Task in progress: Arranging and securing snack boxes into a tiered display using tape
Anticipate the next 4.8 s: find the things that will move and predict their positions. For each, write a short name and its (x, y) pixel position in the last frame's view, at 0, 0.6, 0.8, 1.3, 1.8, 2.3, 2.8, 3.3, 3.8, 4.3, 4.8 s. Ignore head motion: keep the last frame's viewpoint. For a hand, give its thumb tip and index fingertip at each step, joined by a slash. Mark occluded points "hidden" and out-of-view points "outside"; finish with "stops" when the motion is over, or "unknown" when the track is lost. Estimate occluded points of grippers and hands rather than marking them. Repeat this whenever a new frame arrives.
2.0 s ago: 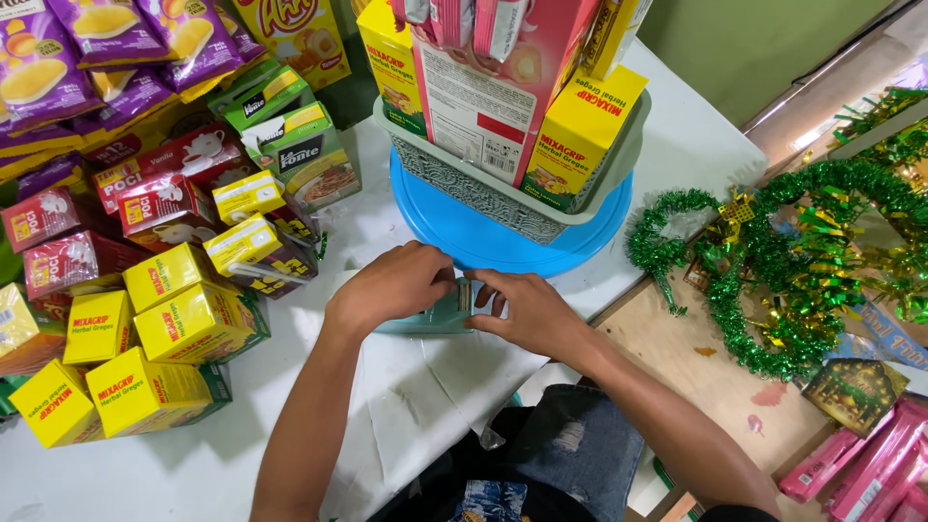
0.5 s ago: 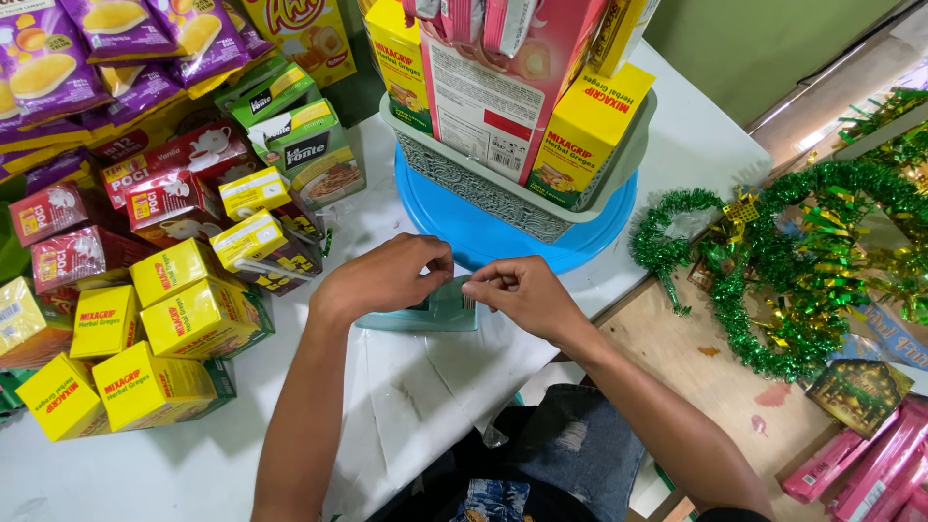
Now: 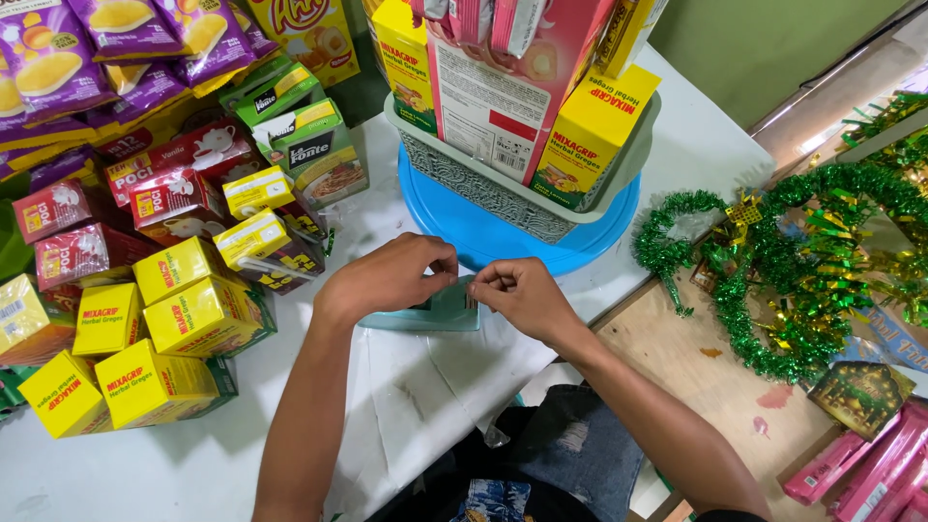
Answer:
strip of clear tape: (463, 281) (453, 286) (456, 290) (463, 291) (464, 293) (476, 295) (480, 290) (495, 288) (516, 250) (502, 244) (508, 257)
left hand: (446, 277)/(453, 283) (399, 303)/(416, 275) (401, 299)/(418, 277) (406, 300)/(422, 275) (409, 301)/(423, 276) (426, 302)/(435, 264) (449, 334)/(463, 303) (457, 326)/(459, 300) (505, 261)/(501, 245) (489, 249)/(487, 250) (490, 268)/(492, 271)
right hand: (468, 285)/(466, 290) (478, 291)/(473, 297) (479, 292)/(476, 297) (491, 292)/(487, 295) (493, 291)/(488, 297) (491, 292)/(488, 298) (488, 291)/(486, 302) (513, 293)/(511, 302) (558, 255)/(524, 243) (524, 255)/(512, 243) (528, 256)/(526, 244)

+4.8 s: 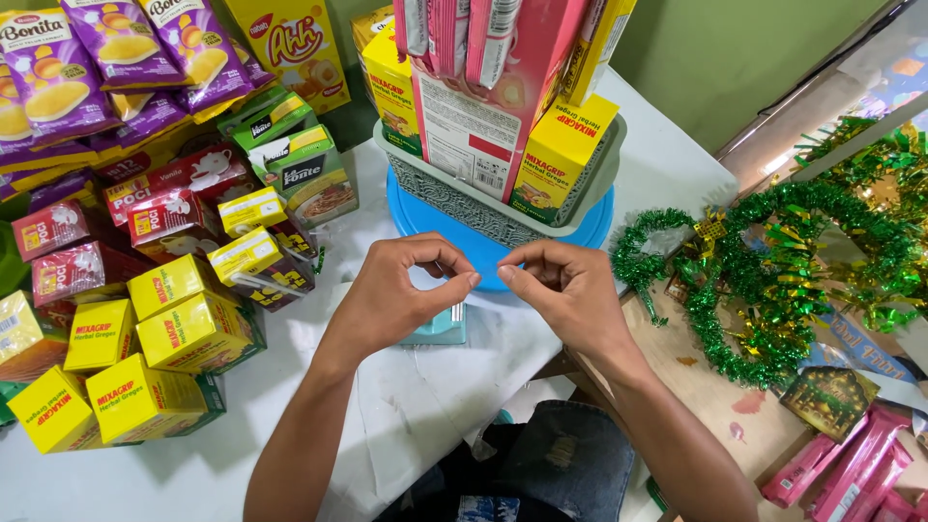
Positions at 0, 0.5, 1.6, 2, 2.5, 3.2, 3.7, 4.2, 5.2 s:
strip of clear tape: (489, 273) (491, 272) (620, 72) (609, 32) (592, 29) (598, 33) (596, 31) (585, 21) hidden
left hand: (471, 282)/(473, 286) (475, 277)/(477, 280) (582, 72)/(571, 97) (576, 36)/(567, 66) (579, 24)/(561, 57) (588, 30)/(571, 70) (572, 21)/(560, 65) (581, 19)/(556, 63) (417, 7)/(413, 7)
right hand: (507, 272)/(505, 260) (507, 270)/(503, 268) (656, 72)/(650, 69) (633, 25)/outside (597, 27)/outside (594, 31)/outside (609, 32)/outside (592, 12)/outside (594, 1)/outside

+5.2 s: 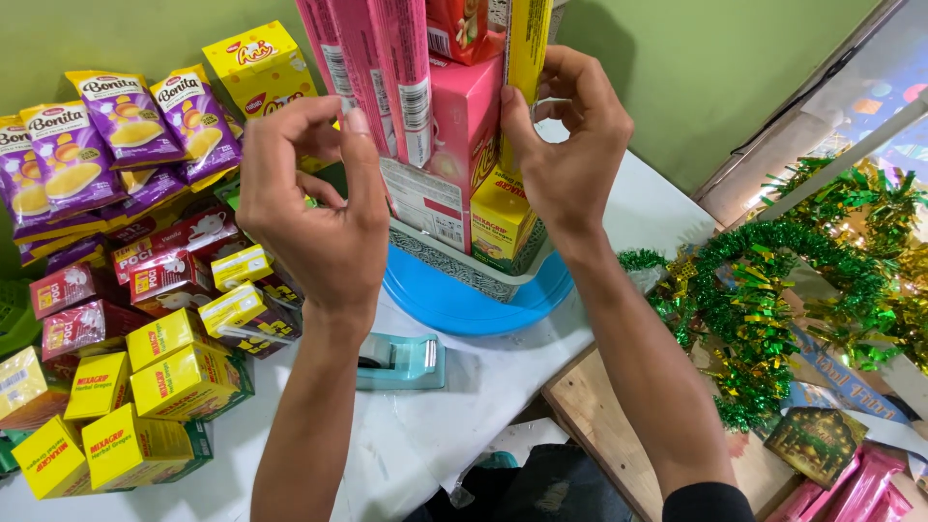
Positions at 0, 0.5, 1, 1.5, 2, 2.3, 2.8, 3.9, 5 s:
left hand: (342, 110)/(338, 111) (290, 110)/(288, 86) (306, 109)/(304, 88) (300, 107)/(302, 86) (306, 107)/(301, 84) (305, 108)/(301, 85) (308, 106)/(302, 85) (289, 128)/(276, 101) (389, 292)/(411, 250)
right hand: (511, 86)/(528, 58) (507, 83)/(526, 64) (510, 96)/(528, 70) (505, 93)/(525, 73) (504, 92)/(526, 69) (498, 99)/(523, 66) (505, 89)/(523, 73) (624, 119)/(628, 107) (577, 274)/(565, 239)

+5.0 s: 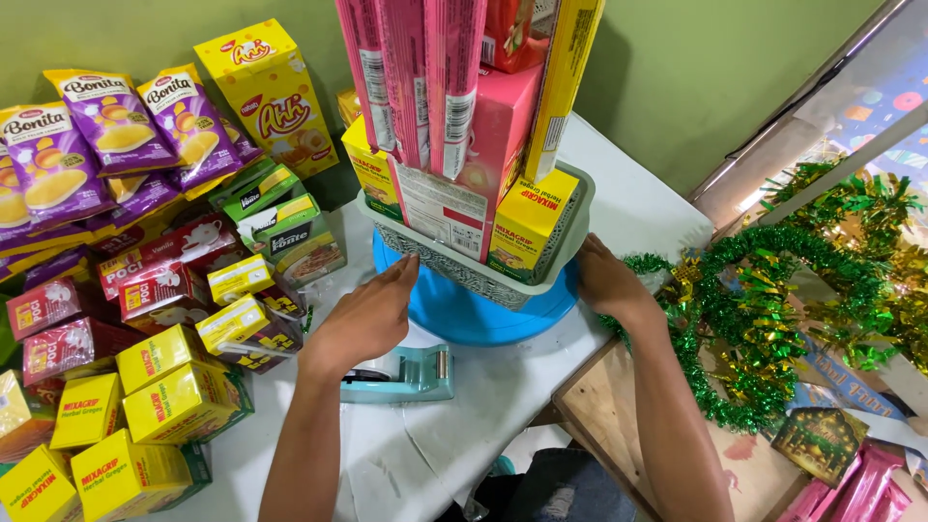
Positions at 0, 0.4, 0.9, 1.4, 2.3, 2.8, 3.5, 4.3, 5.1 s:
green basket with tiered snack boxes: (471, 199) (477, 194) (477, 184) (469, 177) (482, 177) (492, 177) stops
left hand: (396, 303)/(418, 258) (396, 318)/(418, 289) (390, 317)/(406, 294) (390, 317)/(405, 291) (393, 313)/(408, 275) (395, 316)/(421, 280) (440, 291)/(414, 245) (448, 283)/(423, 256) (432, 295)/(412, 260)
right hand: (581, 280)/(567, 245) (590, 290)/(564, 249) (573, 333)/(563, 314) (597, 311)/(560, 278) (554, 339)/(523, 316) (529, 350)/(498, 332) (564, 276)/(586, 245) (553, 271)/(581, 247) (565, 281)/(582, 254)

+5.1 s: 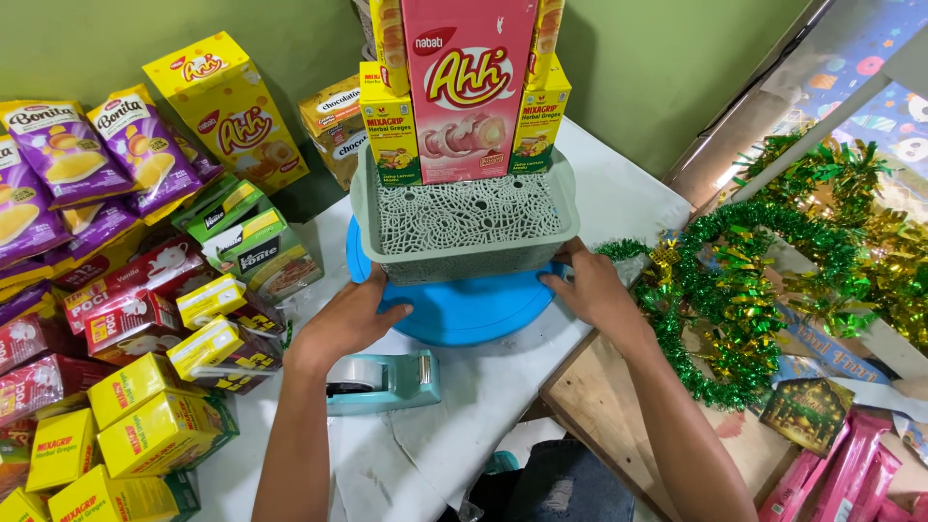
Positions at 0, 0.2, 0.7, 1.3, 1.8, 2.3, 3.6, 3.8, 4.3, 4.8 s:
left hand: (408, 300)/(386, 266) (403, 303)/(376, 269) (408, 317)/(378, 261) (396, 321)/(387, 288) (398, 320)/(384, 289) (386, 304)/(379, 283) (388, 322)/(401, 293) (389, 324)/(403, 298) (421, 346)/(435, 319) (379, 323)/(383, 304)
right hand: (543, 274)/(558, 246) (542, 274)/(559, 237) (552, 281)/(557, 261) (552, 287)/(555, 270) (548, 289)/(545, 282) (560, 264)/(566, 283) (554, 267)/(563, 229) (570, 277)/(563, 261) (582, 291)/(562, 256) (580, 301)/(564, 246)

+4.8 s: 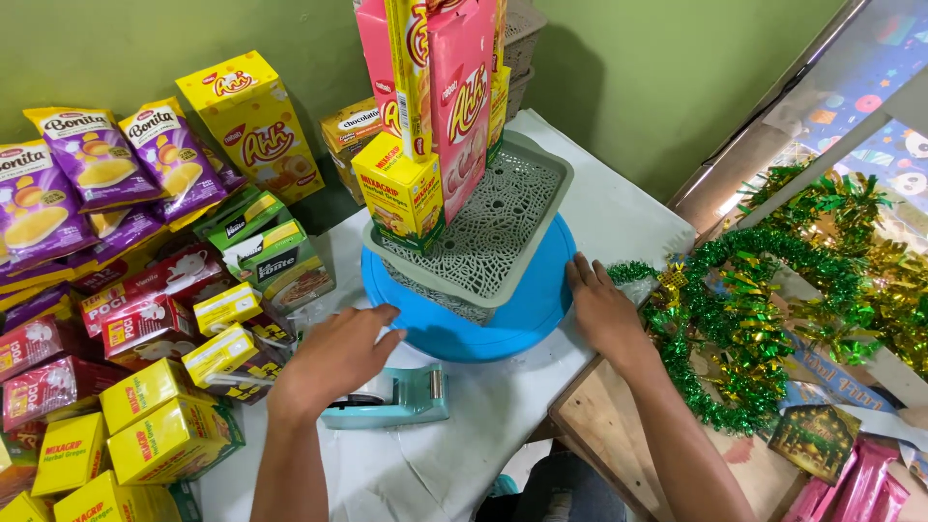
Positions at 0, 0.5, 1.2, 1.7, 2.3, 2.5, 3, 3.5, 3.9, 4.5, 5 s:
left hand: (393, 333)/(396, 315) (358, 299)/(372, 246) (366, 318)/(395, 273) (391, 319)/(408, 293) (388, 307)/(406, 271) (378, 315)/(413, 277) (384, 332)/(430, 277) (386, 332)/(432, 277) (385, 332)/(428, 278) (382, 325)/(412, 266) (369, 317)/(391, 258)
right hand: (587, 319)/(572, 264) (587, 319)/(556, 305) (589, 317)/(564, 287) (594, 314)/(564, 283) (590, 315)/(560, 289) (595, 314)/(562, 283) (587, 314)/(569, 252) (586, 305)/(567, 254) (588, 308)/(569, 258) (586, 305)/(563, 286) (576, 331)/(558, 325)

